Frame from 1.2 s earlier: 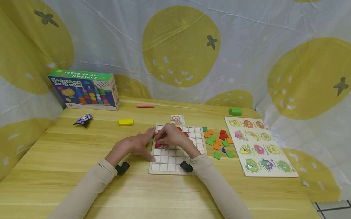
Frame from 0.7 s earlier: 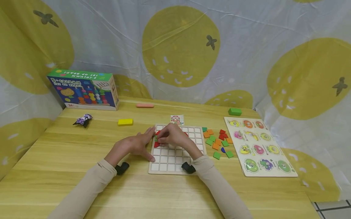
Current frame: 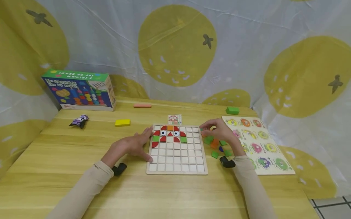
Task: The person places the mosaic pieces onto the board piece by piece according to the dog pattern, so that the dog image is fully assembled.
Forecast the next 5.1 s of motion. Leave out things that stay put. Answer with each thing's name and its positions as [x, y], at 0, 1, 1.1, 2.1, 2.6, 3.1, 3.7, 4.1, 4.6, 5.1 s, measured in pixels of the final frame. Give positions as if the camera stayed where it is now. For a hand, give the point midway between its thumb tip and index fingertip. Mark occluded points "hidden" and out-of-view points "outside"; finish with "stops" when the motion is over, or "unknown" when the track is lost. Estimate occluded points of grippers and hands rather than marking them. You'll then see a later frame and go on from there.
red quarter-circle tile: [219, 136] [218, 136] [219, 135] [169, 144] [166, 146] [163, 145] stops
right hand: [197, 132] [214, 136] [215, 135] [163, 142] [158, 142] [160, 143] [159, 142] [156, 146] [160, 147] [176, 135]

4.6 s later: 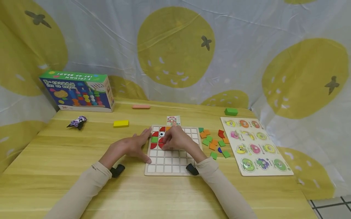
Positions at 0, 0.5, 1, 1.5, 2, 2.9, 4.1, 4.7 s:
orange square tile: [203, 135] [203, 135] [203, 135] [203, 136] [205, 137] [172, 144] [167, 147] hidden
right hand: [159, 148] [175, 136] [202, 135] [200, 138] [201, 135] [170, 142] [162, 147] [159, 149]

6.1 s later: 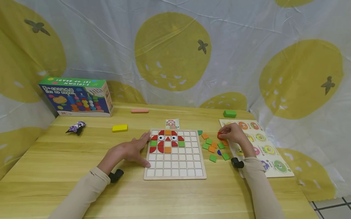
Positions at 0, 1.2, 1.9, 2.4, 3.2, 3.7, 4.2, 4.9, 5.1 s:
red quarter-circle tile: [220, 135] [208, 135] [180, 145] [175, 150] stops
right hand: [216, 135] [204, 133] [176, 143] [170, 148] [171, 148] [173, 147] [192, 138] [216, 138] [217, 139]

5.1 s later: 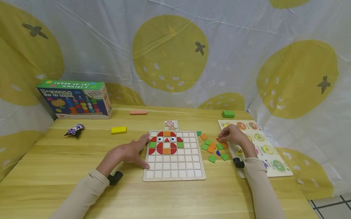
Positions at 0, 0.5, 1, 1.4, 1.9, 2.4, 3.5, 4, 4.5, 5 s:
red quarter-circle tile: [219, 140] [217, 140] [217, 140] [203, 138] [184, 149] [183, 151] stops
right hand: [216, 140] [215, 141] [214, 139] [200, 138] [179, 148] [179, 151] [175, 149] [176, 154] [175, 155] [177, 150]

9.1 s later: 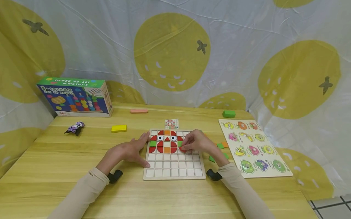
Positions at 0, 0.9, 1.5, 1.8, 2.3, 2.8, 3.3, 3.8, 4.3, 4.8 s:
green square tile: hidden hidden hidden [208, 142] [207, 141] [204, 139] [170, 154] [167, 156] stops
right hand: [179, 149] [178, 151] [180, 149] [199, 138] [205, 142] [200, 139] [169, 152] [164, 156] [164, 158] [185, 139]

